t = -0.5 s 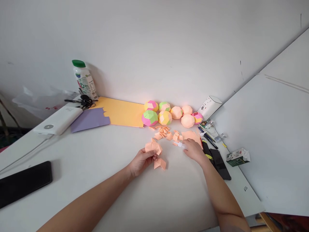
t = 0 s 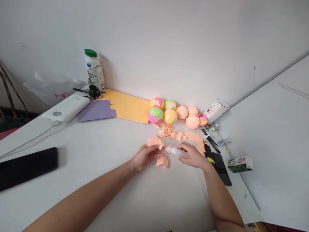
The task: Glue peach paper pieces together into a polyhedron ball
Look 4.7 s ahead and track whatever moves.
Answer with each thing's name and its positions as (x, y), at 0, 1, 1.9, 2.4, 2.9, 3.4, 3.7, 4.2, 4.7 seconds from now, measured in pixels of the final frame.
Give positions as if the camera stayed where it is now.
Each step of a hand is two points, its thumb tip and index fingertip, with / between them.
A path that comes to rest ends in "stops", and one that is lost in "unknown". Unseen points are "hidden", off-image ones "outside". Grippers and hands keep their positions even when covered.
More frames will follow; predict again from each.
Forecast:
small white glue bottle: (179, 152) (188, 131) (172, 136) (172, 137) (171, 138) stops
right hand: (182, 157)/(177, 152) (182, 134)/(185, 122) (164, 142)/(164, 131) (164, 142)/(165, 132) (163, 144)/(164, 132) (165, 144)/(165, 134) stops

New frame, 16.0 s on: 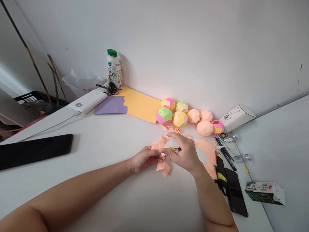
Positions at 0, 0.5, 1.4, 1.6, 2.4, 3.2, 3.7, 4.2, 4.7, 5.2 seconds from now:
partly assembled peach paper ball: (158, 146) (159, 146) (159, 147) (159, 146) (163, 151) (163, 156) (160, 151) (161, 154) stops
small white glue bottle: (172, 144) (190, 141) (198, 164) stops
folded peach paper piece: (163, 167) (163, 167) (158, 169) (160, 172) (171, 165) (169, 168) (170, 172) (170, 167) stops
left hand: (162, 151)/(165, 155) (162, 151)/(164, 152) (162, 151)/(164, 152) (161, 151)/(164, 150) (164, 159)/(168, 159) (165, 159)/(167, 161) (159, 148)/(163, 154) (162, 153)/(163, 156) (164, 154)/(165, 158) (164, 157)/(166, 159)
right hand: (161, 147)/(166, 137) (189, 141)/(193, 136) (160, 169)/(164, 167) (161, 168)/(166, 170) (174, 163)/(171, 163) (172, 166)/(169, 169) (166, 176)/(169, 173) (166, 171)/(169, 172) stops

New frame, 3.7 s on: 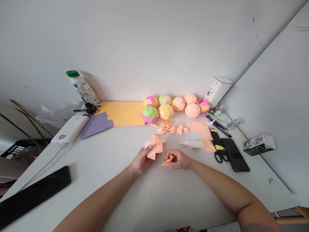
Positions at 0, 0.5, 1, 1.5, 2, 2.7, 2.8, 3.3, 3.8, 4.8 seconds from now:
left hand: (152, 144)/(158, 148) (156, 147)/(159, 149) (157, 148)/(160, 151) (158, 150)/(161, 151) (160, 151)/(163, 153) (160, 150)/(164, 153) (159, 150)/(164, 153) (159, 150)/(163, 151) (160, 150)/(163, 152) (160, 150)/(164, 150)
right hand: (166, 166)/(169, 162) (165, 161)/(169, 161) (165, 160)/(172, 159) (165, 160)/(169, 159) (165, 159)/(169, 159) stops

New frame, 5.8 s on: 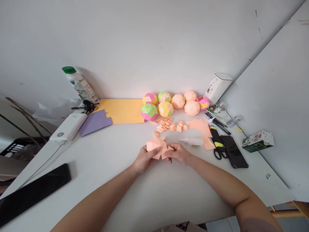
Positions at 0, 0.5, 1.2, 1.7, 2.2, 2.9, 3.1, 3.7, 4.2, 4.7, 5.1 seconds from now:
small white glue bottle: (193, 142) (193, 142) (193, 142) (193, 142) (193, 142) (193, 142) (193, 142) (193, 142) (189, 138) (186, 134) (177, 140)
folded peach paper piece: (165, 153) (166, 153) (165, 155) (164, 155) (161, 160) (159, 157) (164, 147) (160, 157) (159, 156) (157, 155) (155, 154)
left hand: (161, 148)/(164, 149) (158, 153)/(165, 148) (163, 153)/(167, 149) (162, 152)/(165, 143) (160, 156)/(164, 147) (154, 146)/(164, 145) (157, 149)/(163, 150) (162, 150)/(164, 150) (160, 149)/(163, 148) (158, 147)/(161, 146) (157, 148)/(156, 152)
right hand: (165, 154)/(170, 154) (166, 153)/(176, 154) (165, 152)/(165, 154) (166, 149)/(166, 154) (170, 152)/(169, 146) (166, 152)/(164, 139) (167, 151)/(164, 141) (167, 156)/(162, 146) (180, 143)/(177, 136) (186, 139)/(182, 131) (174, 146)/(176, 136)

